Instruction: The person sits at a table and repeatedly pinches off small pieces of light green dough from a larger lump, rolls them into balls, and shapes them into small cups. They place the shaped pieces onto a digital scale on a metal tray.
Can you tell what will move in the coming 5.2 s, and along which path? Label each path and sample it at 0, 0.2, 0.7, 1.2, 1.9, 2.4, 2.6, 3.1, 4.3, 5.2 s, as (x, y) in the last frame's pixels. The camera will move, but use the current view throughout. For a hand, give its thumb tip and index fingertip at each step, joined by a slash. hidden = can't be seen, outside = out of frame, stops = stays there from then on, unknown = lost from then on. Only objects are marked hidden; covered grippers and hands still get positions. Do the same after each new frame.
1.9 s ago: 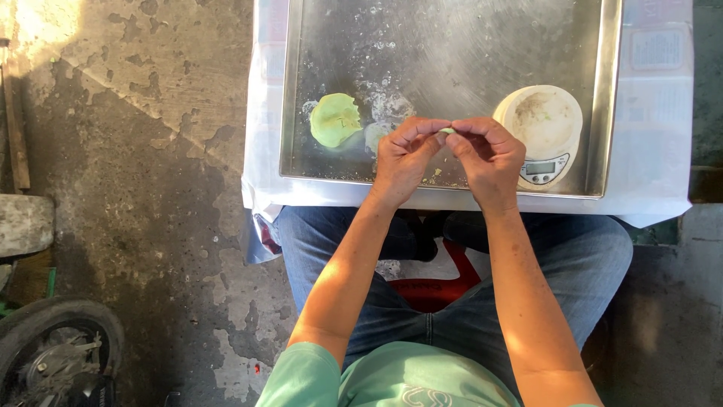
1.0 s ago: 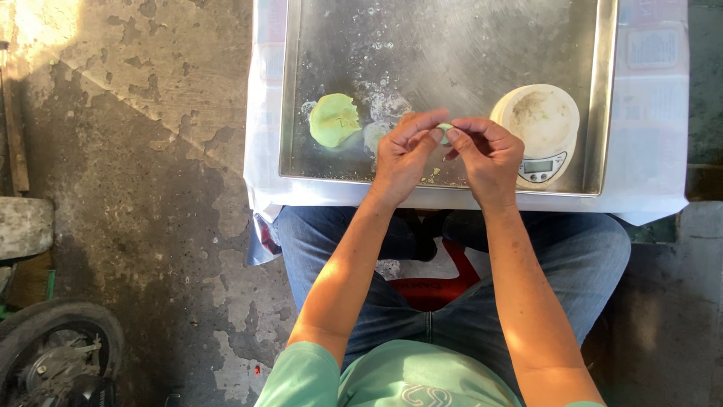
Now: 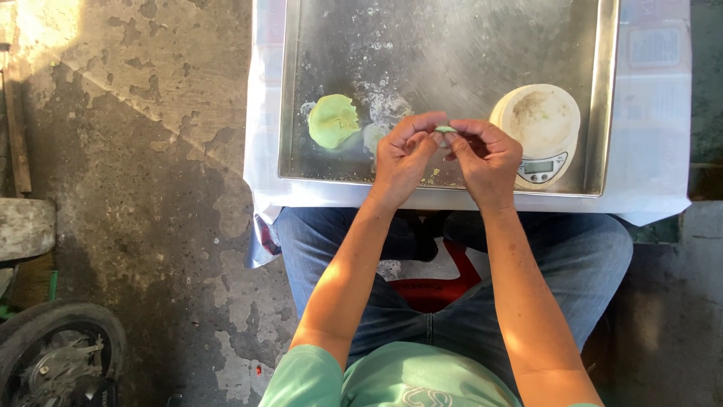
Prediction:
right hand: (447, 133)/(453, 126) (446, 132)/(453, 125) (448, 130)/(454, 120) (451, 129)/(454, 123) (454, 127)/(458, 119) (447, 133)/(454, 119) (451, 129)/(453, 123) (452, 129)/(458, 123) (448, 129)/(453, 124) (464, 124)/(456, 124)

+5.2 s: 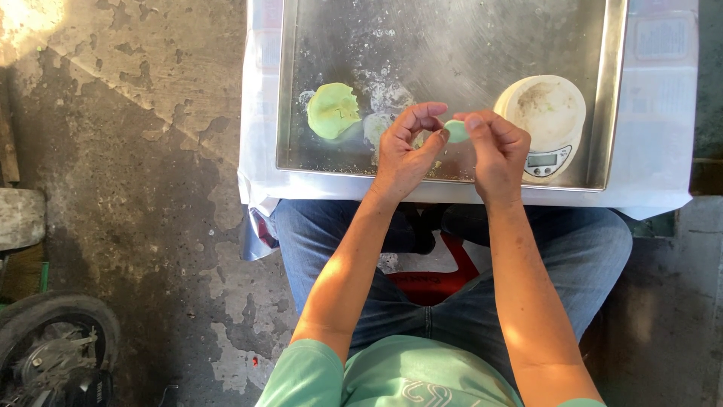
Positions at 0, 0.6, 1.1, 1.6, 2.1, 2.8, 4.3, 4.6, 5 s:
left hand: (447, 133)/(443, 109) (452, 133)/(448, 120) (443, 132)/(429, 95) (449, 136)/(433, 96) (446, 139)/(438, 99) (449, 132)/(448, 115) (447, 122)/(444, 103) (444, 122)/(451, 114) (442, 121)/(445, 107)
right hand: (468, 117)/(460, 116) (465, 119)/(464, 110) (447, 127)/(452, 120) (452, 123)/(454, 115) (452, 123)/(456, 120) (455, 120)/(454, 122) (451, 125)/(457, 118) (456, 124)/(460, 118) (458, 125)/(462, 117)

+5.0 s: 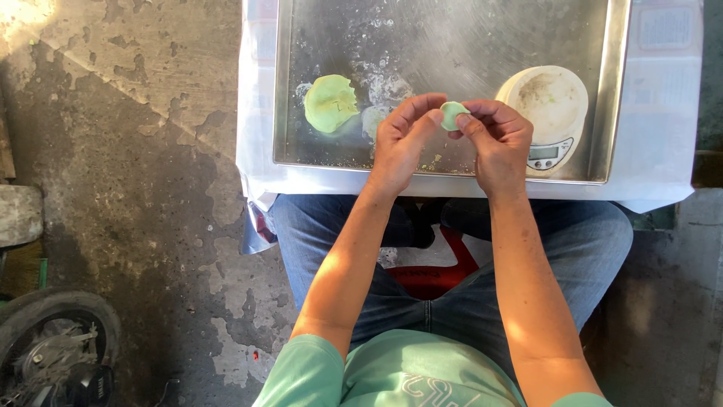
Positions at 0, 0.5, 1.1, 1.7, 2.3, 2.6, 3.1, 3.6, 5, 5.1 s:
small piece of light green dough: (453, 115) (455, 120) (456, 116) (455, 117) (455, 118) (450, 121) (454, 116) (460, 120) (465, 124) (461, 129)
left hand: (440, 112)/(444, 98) (449, 119)/(450, 113) (451, 123)/(447, 105) (451, 119)/(448, 107) (447, 120)/(447, 115) (451, 122)/(449, 110) (459, 123)/(455, 109) (452, 125)/(452, 113) (446, 134)/(450, 118) (446, 132)/(452, 119)
right hand: (457, 116)/(461, 108) (454, 122)/(461, 108) (458, 119)/(461, 111) (459, 116)/(462, 109) (458, 119)/(464, 105) (462, 116)/(462, 108) (458, 115)/(461, 108) (462, 116)/(464, 104) (462, 126)/(468, 119) (458, 132)/(463, 119)

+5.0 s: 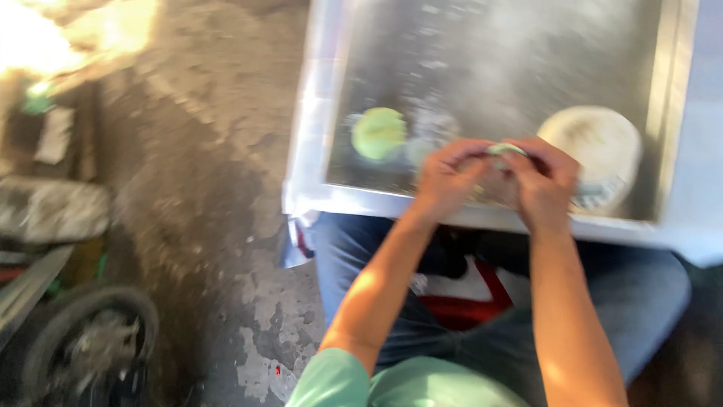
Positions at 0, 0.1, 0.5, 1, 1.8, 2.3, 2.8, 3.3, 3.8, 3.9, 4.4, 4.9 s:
small piece of light green dough: (506, 151) (501, 156) (501, 146) (493, 149) (492, 147) (496, 153) stops
left hand: (486, 161)/(490, 145) (487, 159)/(493, 146) (497, 153)/(496, 141) (486, 145)/(485, 129) (485, 148)/(485, 136) (497, 151)/(495, 139) (497, 148)/(500, 137) (487, 146)/(491, 138) (502, 151)/(499, 140) (503, 149)/(502, 139) (488, 143)/(484, 134) (502, 150)/(496, 139)
right hand: (503, 153)/(509, 146) (499, 159)/(504, 147) (498, 148)/(505, 134) (499, 147)/(503, 141) (499, 146)/(508, 133) (497, 151)/(504, 137) (496, 145)/(498, 140) (496, 148)/(501, 138) (494, 156)/(503, 134) (498, 147)/(501, 141) (501, 150)/(508, 127) (498, 152)/(504, 136)

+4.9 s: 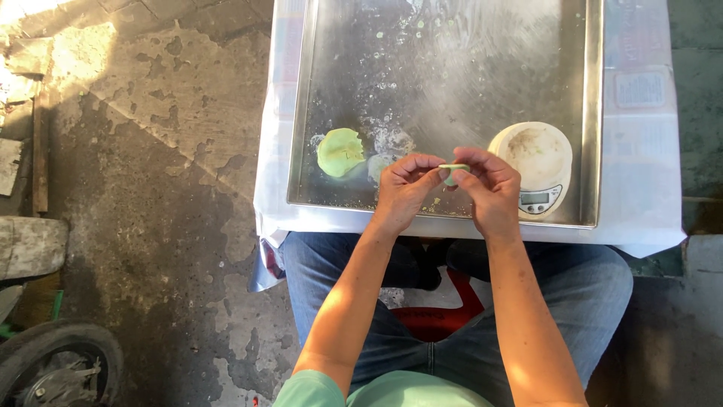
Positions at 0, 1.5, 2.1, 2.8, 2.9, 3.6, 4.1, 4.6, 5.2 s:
left hand: (456, 170)/(449, 160) (442, 163)/(439, 156) (442, 167)/(441, 155) (451, 177)/(443, 160) (450, 176)/(443, 160) (441, 174)/(440, 170) (441, 175)/(440, 172) (443, 174)/(441, 167) (446, 175)/(444, 164)
right hand: (453, 172)/(457, 157) (463, 161)/(459, 154) (468, 166)/(461, 152) (453, 166)/(458, 157) (452, 167)/(458, 158) (458, 168)/(459, 160) (449, 178)/(449, 167) (442, 179)/(444, 165) (474, 166)/(473, 158)

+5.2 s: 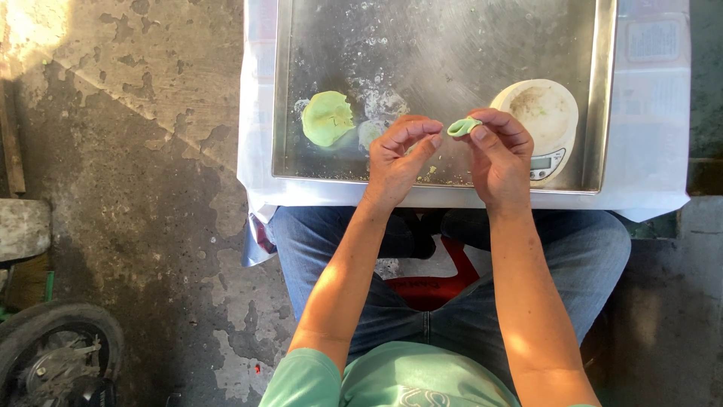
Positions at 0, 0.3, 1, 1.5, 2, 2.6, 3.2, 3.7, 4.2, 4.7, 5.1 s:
small piece of light green dough: (462, 128) (451, 132) (447, 136) (445, 137) (446, 130) (443, 132) (447, 133) (448, 134) (451, 136) (462, 152) (469, 148)
left hand: (442, 139)/(440, 128) (443, 140)/(441, 127) (444, 140)/(440, 129) (444, 143)/(441, 132) (439, 133)/(437, 119) (439, 136)/(436, 126) (437, 135)/(438, 126) (440, 139)/(438, 129) (447, 145)/(447, 134) (402, 181)/(396, 182) (409, 183)/(400, 184)
right hand: (472, 128)/(472, 120) (458, 136)/(460, 125) (454, 140)/(453, 131) (446, 138)/(450, 129) (443, 138)/(447, 122) (441, 139)/(447, 124) (448, 137)/(450, 123) (450, 135)/(449, 124) (455, 135)/(447, 129) (460, 159)/(464, 144) (470, 155)/(473, 143)

